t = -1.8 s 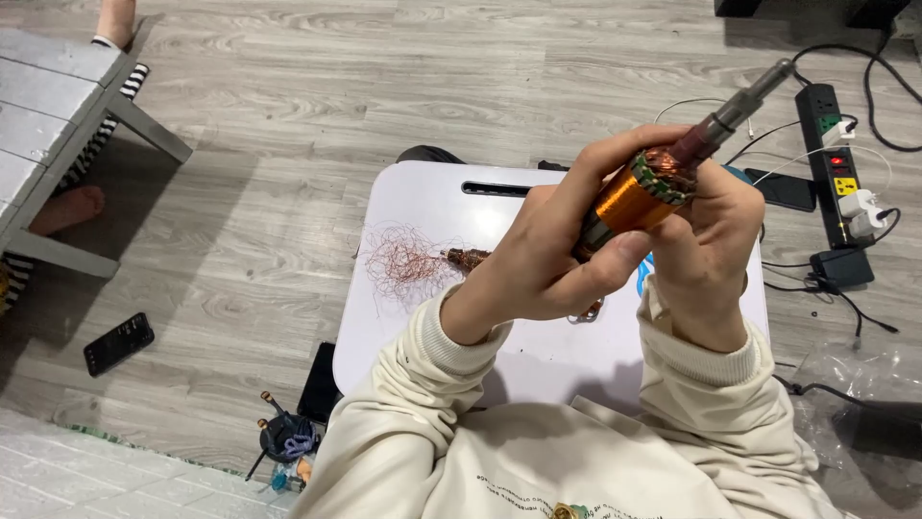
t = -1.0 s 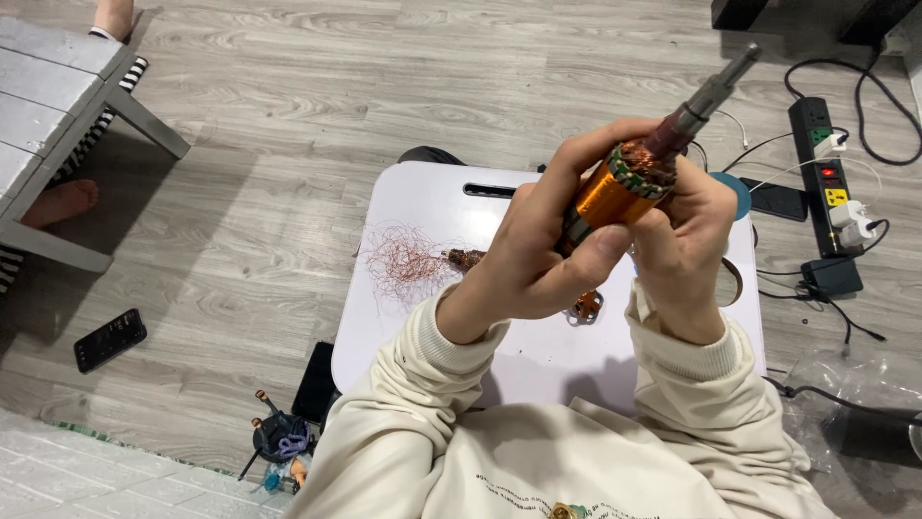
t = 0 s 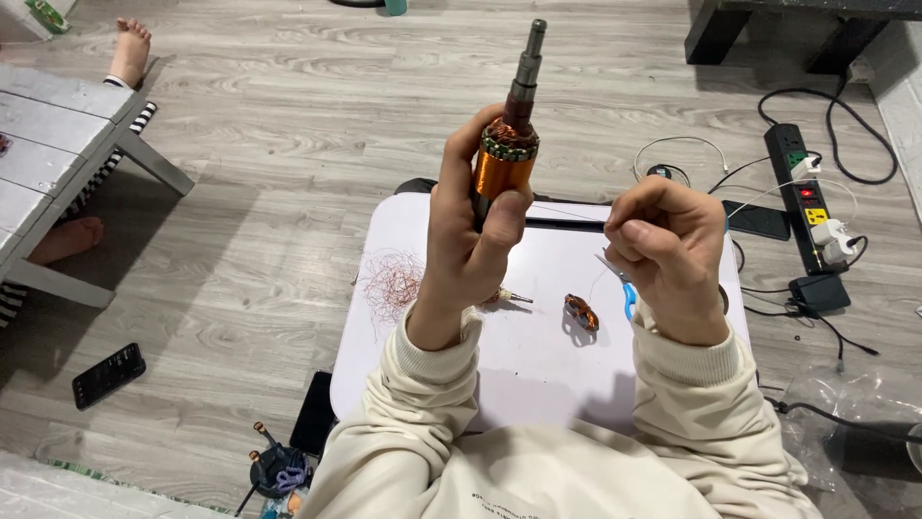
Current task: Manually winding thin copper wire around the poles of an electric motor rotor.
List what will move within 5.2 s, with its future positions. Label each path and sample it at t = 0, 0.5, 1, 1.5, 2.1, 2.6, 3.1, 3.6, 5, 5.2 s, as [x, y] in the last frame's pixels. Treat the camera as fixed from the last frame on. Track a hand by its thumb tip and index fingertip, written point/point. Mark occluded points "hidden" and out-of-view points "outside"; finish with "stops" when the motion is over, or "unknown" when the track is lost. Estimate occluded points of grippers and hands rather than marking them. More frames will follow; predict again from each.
large copper-wound rotor with steel shaft: [507, 153] [503, 158] [504, 160] [523, 174] [495, 165] [578, 184] [615, 211] [596, 207] [561, 210] [556, 206]
small flower-shaped copper-wound motor core: [581, 314] [589, 308] [601, 289] stops
left hand: [515, 189]/[504, 116] [517, 192]/[496, 115] [516, 193]/[498, 117] [529, 208]/[514, 129] [506, 197]/[482, 123] [583, 223]/[575, 143] [613, 248]/[614, 168] [594, 248]/[587, 164] [568, 244]/[552, 166] [564, 241]/[544, 164]
right hand: [623, 225]/[617, 226] [616, 221]/[612, 224] [591, 226]/[595, 223] [597, 230]/[591, 236] [590, 210]/[582, 186] [583, 239]/[589, 222] [615, 242]/[608, 231] [596, 221]/[603, 215] [602, 204]/[601, 208] [600, 201]/[597, 203]

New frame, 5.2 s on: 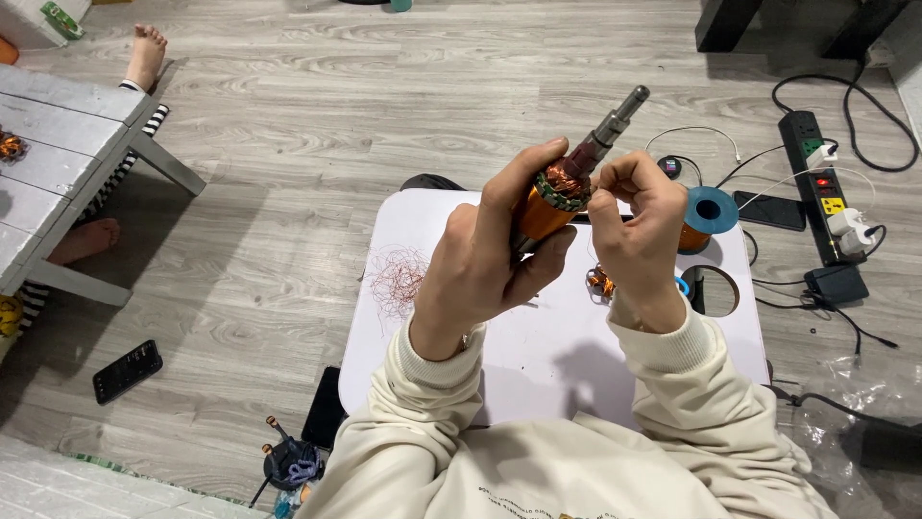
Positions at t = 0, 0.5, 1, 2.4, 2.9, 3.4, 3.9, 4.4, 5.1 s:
large copper-wound rotor with steel shaft: [556, 196] [537, 194] [536, 195] [487, 184] [476, 180] [467, 182] [465, 185] [443, 187] [431, 182]
thin copper wire strand: hidden hidden hidden [549, 185] [544, 188] [539, 191] [537, 192] [527, 191] [521, 189]
left hand: [564, 231]/[543, 153] [548, 225]/[524, 149] [545, 223]/[520, 154] [503, 211]/[467, 143] [495, 209]/[458, 142] [488, 208]/[448, 143] [487, 214]/[443, 145] [465, 209]/[418, 143] [453, 203]/[406, 139]
right hand: [604, 191]/[601, 194] [596, 185]/[595, 189] [596, 181]/[597, 187] [596, 171]/[597, 177] [595, 167]/[595, 175] [595, 169]/[595, 177] [591, 169]/[593, 179] stops

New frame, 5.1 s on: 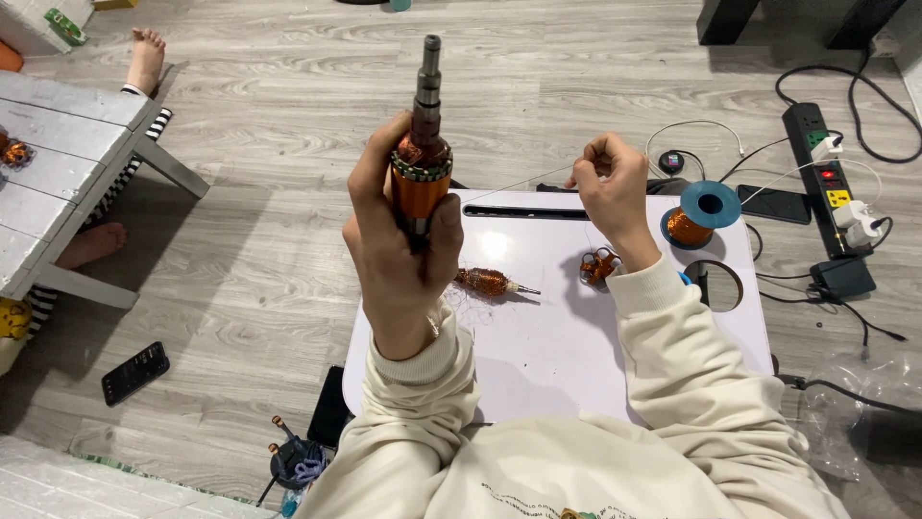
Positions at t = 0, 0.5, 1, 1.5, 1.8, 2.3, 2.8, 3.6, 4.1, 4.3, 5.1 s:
large copper-wound rotor with steel shaft: [422, 174] [426, 167] [557, 181] [564, 182] [581, 191] [590, 213] [581, 206] [544, 204] [527, 200] [510, 192] [457, 203]
thin copper wire strand: [519, 183] hidden hidden hidden hidden hidden hidden hidden hidden hidden [544, 197]
left hand: [444, 195]/[396, 131] [444, 194]/[411, 133] [564, 219]/[550, 140] [568, 217]/[566, 146] [583, 228]/[587, 153] [591, 255]/[592, 170] [582, 249]/[578, 166] [549, 243]/[536, 164] [532, 238]/[519, 155] [517, 229]/[504, 143] [470, 232]/[444, 149]
right hand: [583, 162]/[583, 171] [591, 147]/[590, 142] [577, 235]/[576, 214] [588, 241]/[597, 233] [591, 242]/[604, 236] [597, 232]/[593, 217] [591, 219]/[589, 205] [590, 183]/[588, 188] [588, 170]/[577, 166] [593, 165]/[592, 171] [593, 164]/[590, 168]

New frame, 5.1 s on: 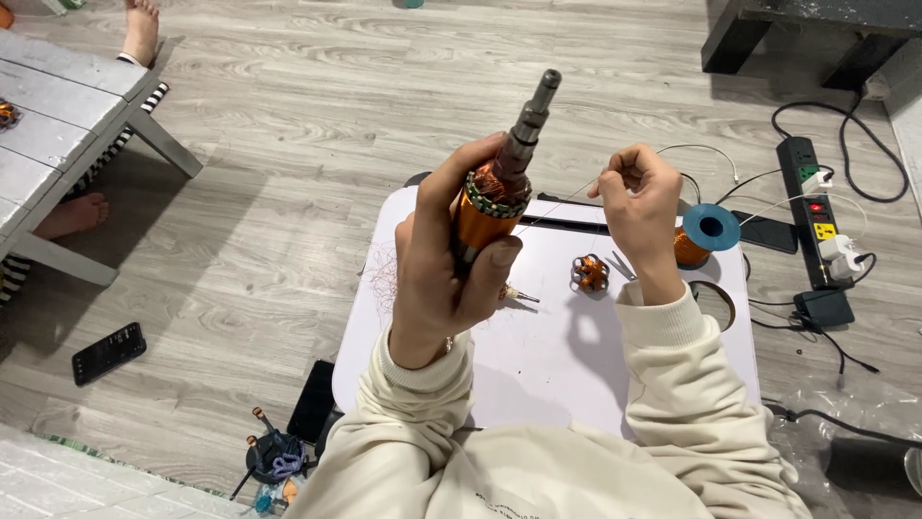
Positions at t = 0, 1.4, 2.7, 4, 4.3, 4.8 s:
large copper-wound rotor with steel shaft: [494, 202] [442, 185] [386, 140] [377, 150] [369, 155] [367, 155]
thin copper wire strand: [558, 205] [529, 201] [512, 211] [519, 221] [516, 226] [511, 244]
left hand: [506, 232]/[485, 146] [461, 209]/[425, 134] [415, 160]/[363, 101] [406, 166]/[350, 109] [399, 169]/[344, 112] [398, 171]/[338, 115]
right hand: [609, 176]/[606, 180] [591, 180]/[594, 190] [599, 235]/[603, 243] [625, 247]/[632, 257] [622, 246]/[630, 257] [620, 244]/[624, 255]

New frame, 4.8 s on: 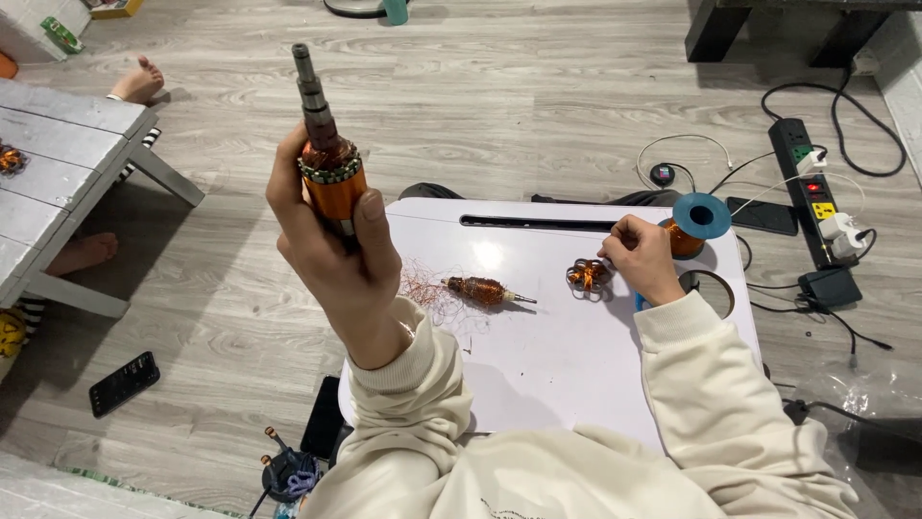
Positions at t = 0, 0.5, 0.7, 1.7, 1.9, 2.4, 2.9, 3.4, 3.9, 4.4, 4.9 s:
large copper-wound rotor with steel shaft: [333, 176] [310, 176] [301, 178] [270, 186] [276, 188] [494, 181] [565, 179] [585, 176] [593, 180] [603, 201] [618, 196]
left hand: [363, 188]/[303, 140] [341, 189]/[280, 143] [334, 190]/[271, 144] [300, 197]/[243, 150] [308, 202]/[246, 154] [513, 213]/[481, 144] [575, 211]/[555, 138] [602, 216]/[591, 138] [573, 216]/[595, 139] [574, 218]/[614, 163] [588, 208]/[621, 176]
right hand: [608, 240]/[613, 250] [608, 247]/[615, 253] [608, 248]/[614, 255] [607, 257]/[614, 264] [607, 258]/[614, 265] [581, 236]/[567, 209] [567, 251]/[550, 256] [611, 221]/[606, 225] [610, 225]/[608, 221] [608, 236]/[615, 232] [618, 226]/[633, 216]

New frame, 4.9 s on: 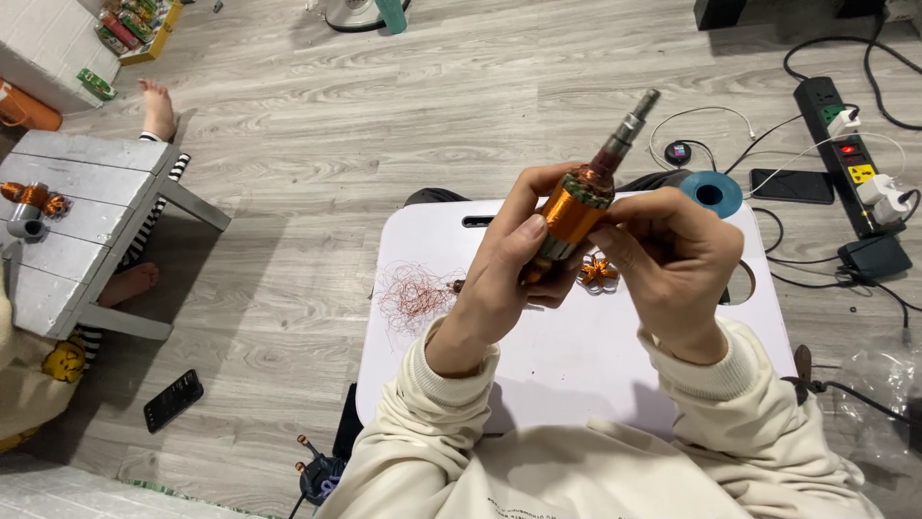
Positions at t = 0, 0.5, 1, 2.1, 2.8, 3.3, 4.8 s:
large copper-wound rotor with steel shaft: [581, 200] [562, 188] [574, 210] [607, 198] [613, 187] [638, 178] [677, 148]
left hand: [545, 218]/[587, 178] [529, 213]/[564, 159] [526, 200]/[571, 197] [558, 230]/[614, 151] [446, 251]/[569, 115] [423, 329]/[503, 105] [392, 483]/[410, 383]
right hand: [595, 227]/[611, 215] [591, 233]/[610, 230] [586, 235]/[602, 226] [601, 240]/[624, 222] [613, 224]/[634, 230] [635, 213]/[649, 229] [673, 186]/[676, 188]

